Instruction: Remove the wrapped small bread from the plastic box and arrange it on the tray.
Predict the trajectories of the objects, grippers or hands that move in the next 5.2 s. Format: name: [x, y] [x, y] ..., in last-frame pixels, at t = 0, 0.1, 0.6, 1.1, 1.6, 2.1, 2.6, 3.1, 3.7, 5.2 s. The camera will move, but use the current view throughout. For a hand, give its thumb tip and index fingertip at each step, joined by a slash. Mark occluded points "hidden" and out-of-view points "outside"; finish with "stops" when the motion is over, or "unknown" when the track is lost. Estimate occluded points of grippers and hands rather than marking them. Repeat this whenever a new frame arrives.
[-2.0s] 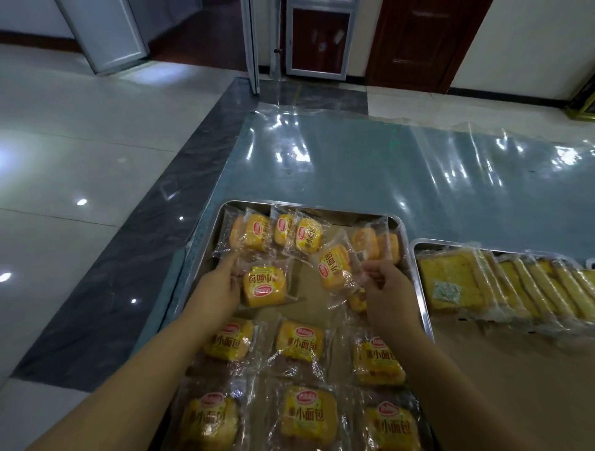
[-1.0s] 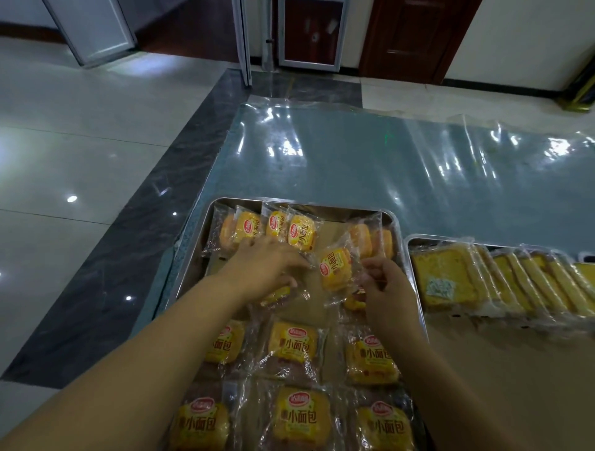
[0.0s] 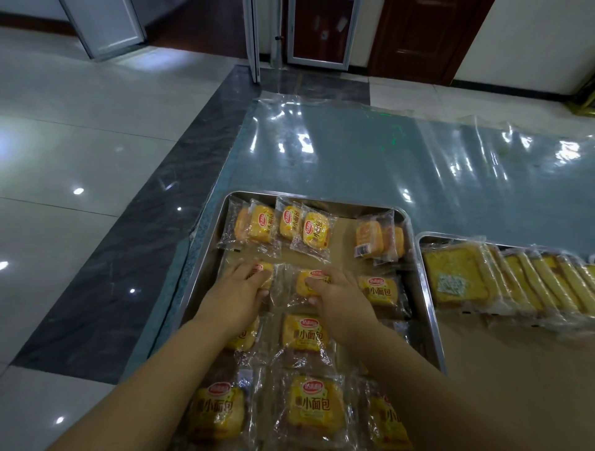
wrapped small bread: [258, 275] [256, 275] [252, 279] [247, 282] stops
wrapped small bread: [242, 223] [242, 223] [242, 223] [242, 223] [242, 223] [242, 223] [240, 216] [251, 215] [246, 176] [268, 208]
wrapped small bread: [261, 223] [261, 223] [261, 223] [261, 223] [261, 223] [261, 223] [270, 226] [284, 231] [265, 192] [332, 210]
wrapped small bread: [290, 221] [290, 221] [290, 221] [292, 218] [294, 219] [303, 252] [296, 252] [300, 255] [272, 243] [253, 255]
wrapped small bread: [316, 231] [316, 231] [316, 231] [314, 230] [342, 226] [345, 244] [335, 243] [337, 247] [317, 240] [306, 269]
left hand: [266, 285]/[270, 264] [265, 288]/[267, 267] [274, 259]/[270, 241] [293, 226]/[276, 213] [286, 218]/[291, 206] [294, 236]/[296, 214] [269, 224]/[251, 216] [276, 225]/[273, 220] [257, 190]/[253, 181] [260, 213]/[262, 207]
right hand: [311, 294]/[306, 271] [309, 292]/[303, 269] [329, 260]/[328, 243] [312, 236]/[326, 204] [331, 233]/[355, 213] [338, 243]/[370, 223] [311, 260]/[309, 229] [314, 260]/[311, 233] [285, 250]/[285, 225] [336, 213]/[349, 207]

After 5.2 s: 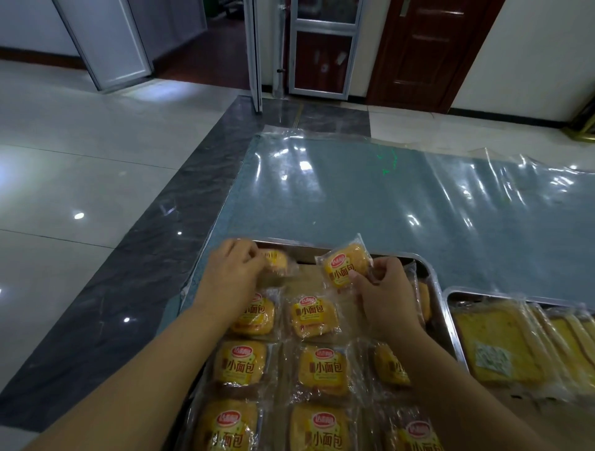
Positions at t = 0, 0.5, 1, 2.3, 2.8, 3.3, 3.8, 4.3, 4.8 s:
wrapped small bread: [271, 261] [263, 273] stops
wrapped small bread: [345, 263] [337, 265] [322, 282] stops
wrapped small bread: [392, 296] [392, 296] [392, 296] [395, 294] [385, 296] [400, 301] [382, 309] [388, 323] [388, 323]
wrapped small bread: [422, 299] [422, 299] [422, 299] hidden hidden hidden [408, 302] [397, 291] [388, 287]
left hand: [262, 270]/[265, 262] [268, 298]/[268, 277] [260, 301]/[263, 282] [309, 306]/[311, 283] [358, 274]/[358, 283] [362, 308]/[360, 280] [357, 313]/[350, 279] [367, 262]/[378, 285] [364, 293]/[356, 261]
right hand: [351, 270]/[366, 263] [344, 273]/[355, 268] [327, 292]/[337, 293] [391, 297]/[398, 281] [403, 307]/[386, 296] [417, 334]/[408, 307] [430, 309]/[427, 305] [419, 304]/[413, 304] [408, 307]/[416, 275]

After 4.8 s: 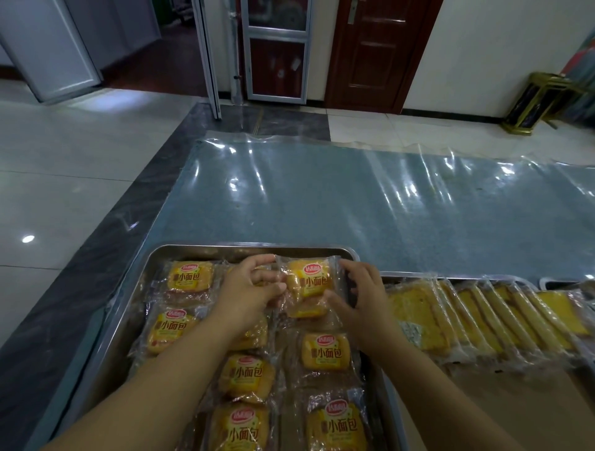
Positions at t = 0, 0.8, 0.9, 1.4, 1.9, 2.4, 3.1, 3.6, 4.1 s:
wrapped small bread: [310, 277] [304, 263] [300, 262] [310, 278] stops
left hand: [283, 285]/[276, 255] [259, 304]/[255, 274] [260, 309]/[256, 276] [266, 310]/[261, 273] [275, 309]/[271, 271] [269, 356]/[266, 311] [280, 364]/[273, 320] outside/[257, 398] outside/[267, 439]
right hand: [325, 293]/[333, 263] [294, 277]/[310, 245] [284, 288]/[292, 252] [289, 302]/[294, 267] [291, 300]/[297, 265] [297, 354]/[310, 306] [298, 372]/[311, 321] outside/[309, 415] outside/[315, 421]

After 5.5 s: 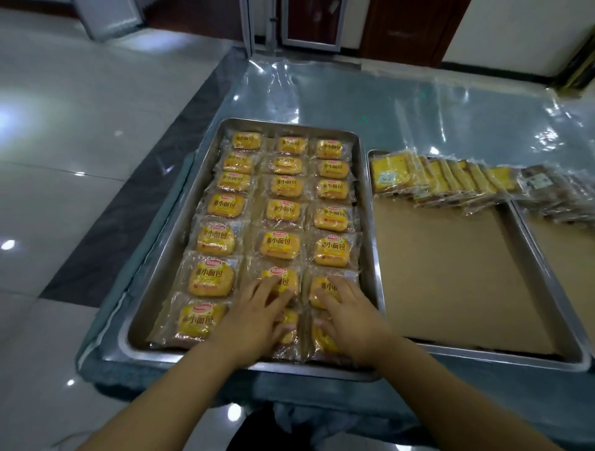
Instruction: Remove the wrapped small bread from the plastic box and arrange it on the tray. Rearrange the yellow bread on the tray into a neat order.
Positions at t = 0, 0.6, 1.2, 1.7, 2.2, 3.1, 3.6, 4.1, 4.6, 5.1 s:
wrapped yellow bread slice: [390, 172] [390, 172] [390, 172] [390, 172] [390, 172] [406, 172] [404, 268] [399, 286] [386, 316] [379, 330]
wrapped yellow bread slice: hidden hidden hidden [414, 172] [414, 172] [446, 171] [483, 263] [461, 287] [460, 322] [472, 340]
left hand: [294, 321]/[293, 282] [234, 236]/[232, 213] [239, 219]/[240, 200] [336, 208]/[336, 202] [407, 198]/[403, 187] [408, 165]/[403, 151] [410, 245]/[406, 217] [441, 285]/[434, 260] [444, 319]/[431, 292] [438, 240]/[428, 232]
right hand: [314, 316]/[313, 283] [296, 256]/[294, 238] [300, 241]/[300, 231] [398, 220]/[397, 214] [445, 190]/[443, 188] [482, 170]/[483, 167] [533, 232]/[522, 224] [488, 293]/[476, 266] [504, 331]/[491, 293] [483, 227]/[480, 221]

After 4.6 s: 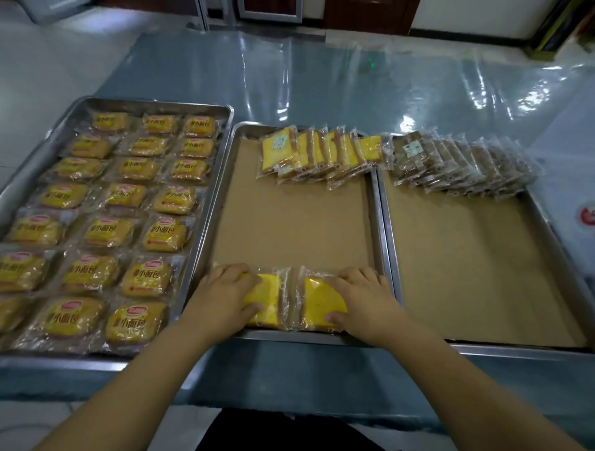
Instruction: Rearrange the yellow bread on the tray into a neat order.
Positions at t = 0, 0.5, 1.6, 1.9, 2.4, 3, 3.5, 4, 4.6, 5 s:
wrapped yellow bread slice: [256, 299] [254, 314] [254, 314] [254, 314] [254, 314] [254, 314] [254, 314] [254, 314] hidden hidden
wrapped yellow bread slice: [327, 301] [342, 318] [342, 318] [342, 318] [342, 318] [342, 318] [342, 318] [342, 318] hidden hidden
wrapped yellow bread slice: [278, 150] [278, 150] [278, 177] [275, 170] [265, 227] [267, 228] [264, 246] [261, 252] stops
wrapped yellow bread slice: [296, 155] [296, 155] [306, 166] [326, 176] [335, 230] [329, 218] [331, 245] [336, 248] stops
wrapped yellow bread slice: [315, 151] [315, 151] [315, 151] [315, 151] [315, 151] [315, 151] [315, 151] [315, 151] [309, 154] [299, 168]
left hand: [263, 301]/[262, 273] [265, 218]/[265, 210] [278, 195]/[285, 178] [263, 170]/[268, 148] [240, 217]/[230, 190] [269, 232]/[270, 213] [264, 254]/[265, 232] [279, 194]/[280, 184] [304, 143]/[298, 125] [297, 165]/[288, 154]
right hand: [323, 309]/[323, 270] [313, 202]/[319, 196] [321, 181]/[319, 171] [355, 178]/[343, 170] [366, 210]/[353, 210] [331, 224]/[327, 208] [328, 258]/[322, 245] [337, 177]/[338, 172] [338, 157]/[348, 156] [346, 151]/[345, 145]

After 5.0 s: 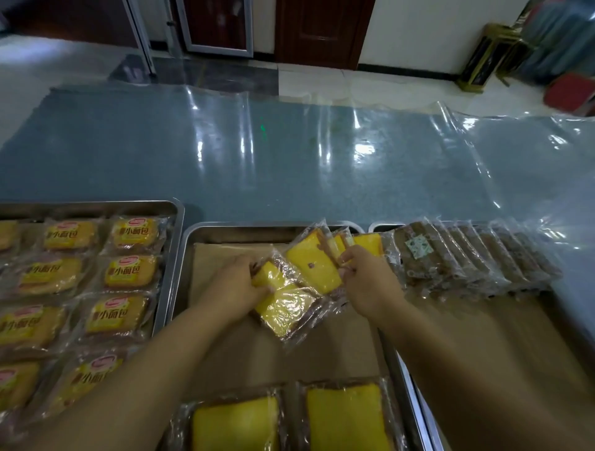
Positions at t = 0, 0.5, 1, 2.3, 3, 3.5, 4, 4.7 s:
wrapped yellow bread slice: [282, 298] [236, 361] [231, 362] [231, 362] [231, 362] [231, 362] [231, 362] [232, 354]
wrapped yellow bread slice with a brown spot: [314, 262] [287, 264] [242, 278] [237, 275] [229, 275] [229, 270] [230, 266] [229, 272]
wrapped yellow bread slice: [340, 248] [340, 248] [324, 264] [336, 344] [336, 344] [336, 344] [336, 344] [327, 331]
wrapped yellow bread slice: [367, 245] [367, 245] [367, 245] [348, 256] [314, 278] [319, 272] [316, 263] [321, 268]
left hand: [277, 288]/[263, 267] [235, 351]/[210, 310] [267, 316]/[254, 273] [265, 290]/[265, 272] [254, 292]/[254, 273] [254, 289]/[254, 262] [253, 286]/[252, 264] [251, 351]/[247, 318]
right hand: [342, 265]/[338, 256] [319, 248]/[305, 242] [323, 279]/[324, 259] [373, 248]/[393, 244] [352, 269]/[339, 261] [304, 289]/[307, 276] [311, 282]/[312, 255] [319, 338]/[314, 312]

